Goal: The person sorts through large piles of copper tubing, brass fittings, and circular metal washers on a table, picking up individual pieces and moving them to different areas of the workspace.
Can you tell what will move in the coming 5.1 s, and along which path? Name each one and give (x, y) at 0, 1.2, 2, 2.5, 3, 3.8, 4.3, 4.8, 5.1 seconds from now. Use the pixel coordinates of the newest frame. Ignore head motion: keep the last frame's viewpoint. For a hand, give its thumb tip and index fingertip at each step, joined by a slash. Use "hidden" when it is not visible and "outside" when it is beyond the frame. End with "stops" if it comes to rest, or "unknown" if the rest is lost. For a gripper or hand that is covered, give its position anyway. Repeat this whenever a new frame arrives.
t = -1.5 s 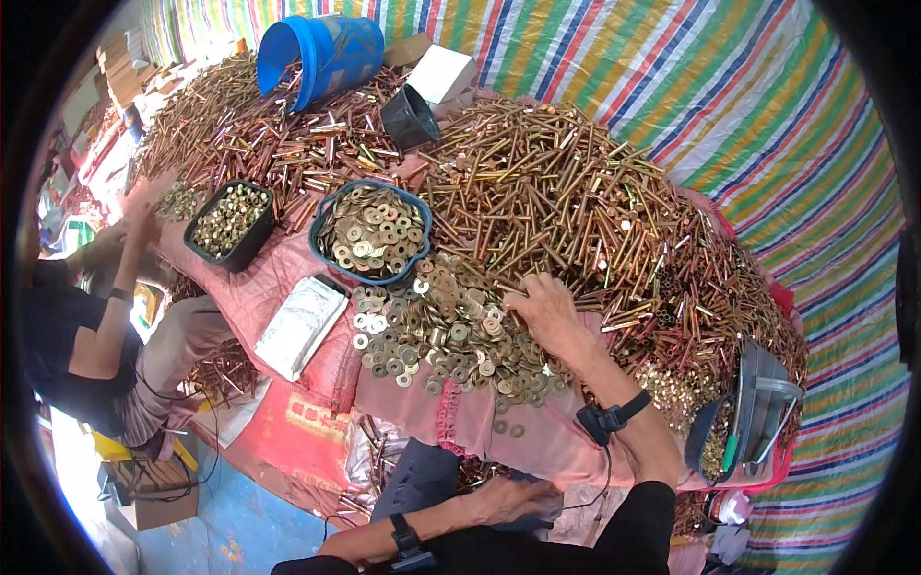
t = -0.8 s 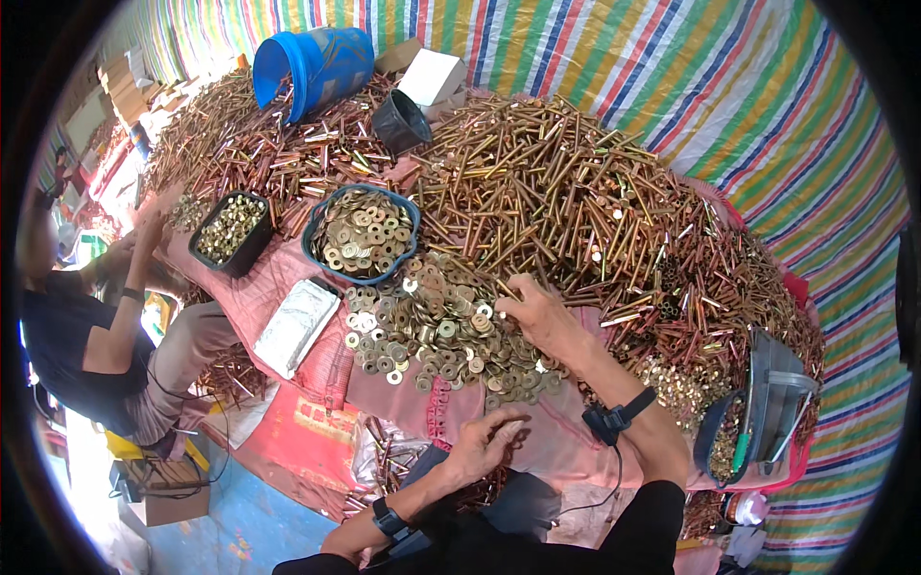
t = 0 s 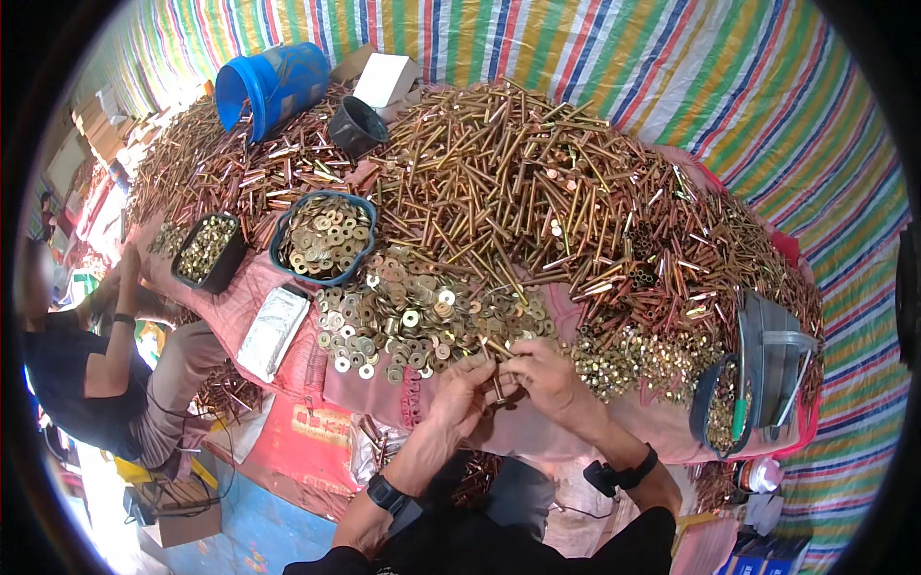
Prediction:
bundle of brass-colored bolts: (495, 371) (482, 357) (464, 375) (407, 371) (430, 384) (480, 406) (478, 409) (483, 412) (489, 410)
few brass-colored bolts: hidden hidden hidden hidden hidden hidden hidden (499, 273) (481, 285)
left hand: (490, 362)/(495, 358) (485, 359)/(485, 339) (476, 380)/(471, 362) (421, 349)/(419, 354) (447, 363)/(451, 375) (489, 395)/(495, 375) (492, 398)/(497, 381) (499, 402)/(502, 383) (492, 413)/(501, 385)
right hand: (521, 374)/(509, 362) (522, 380)/(523, 363) (488, 372)/(486, 357) (466, 427)/(460, 403) (490, 345)/(483, 335) (508, 272)/(514, 263) (521, 282)/(503, 272) (529, 269)/(522, 259) (506, 280)/(513, 280)

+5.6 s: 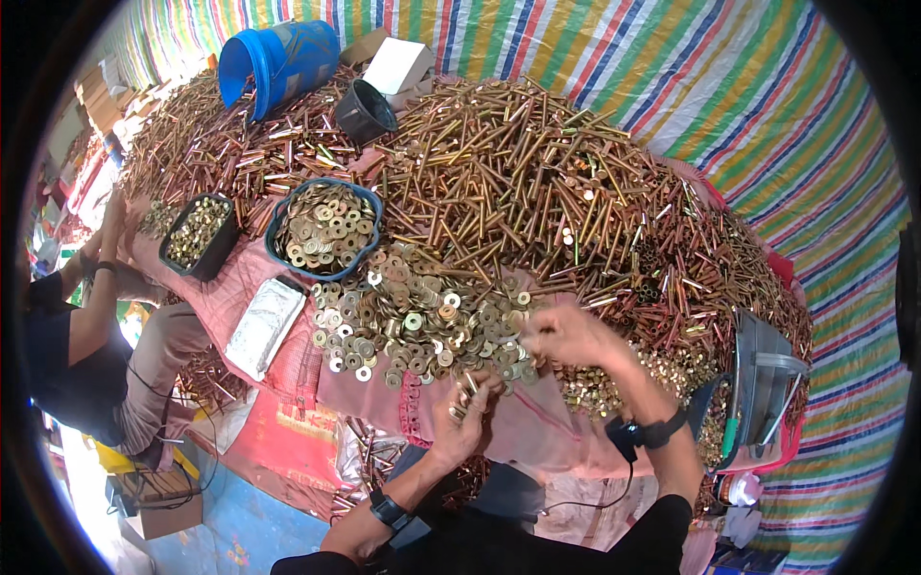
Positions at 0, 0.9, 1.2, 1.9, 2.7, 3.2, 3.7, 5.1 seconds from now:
bundle of brass-colored bolts: (466, 398) (479, 415) (494, 430) (496, 427) (484, 409) (473, 410) (482, 426) (482, 422)
few brass-colored bolts: hidden hidden hidden (579, 293) (516, 392) hidden hidden hidden
left hand: (486, 391)/(487, 376) (506, 418)/(506, 394) (503, 442)/(514, 418) (503, 440)/(512, 418) (505, 415)/(496, 379) (506, 410)/(495, 397) (504, 430)/(503, 416) (509, 422)/(499, 413)
right hand: (527, 345)/(528, 343) (554, 300)/(554, 285) (561, 296)/(558, 286) (578, 297)/(573, 286) (507, 401)/(505, 389) (552, 386)/(550, 378) (584, 313)/(584, 314) (570, 307)/(566, 285)

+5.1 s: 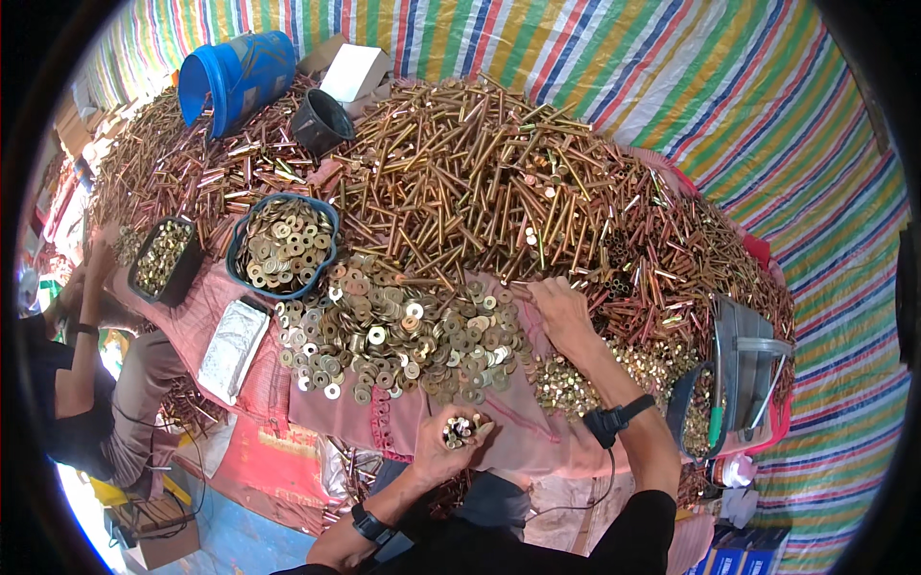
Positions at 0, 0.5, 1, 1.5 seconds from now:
few brass-colored bolts: hidden (506, 284) (513, 296) (541, 306)
right hand: (539, 308)/(533, 286) (504, 259)/(524, 267) (507, 277)/(523, 284) (533, 296)/(543, 296)

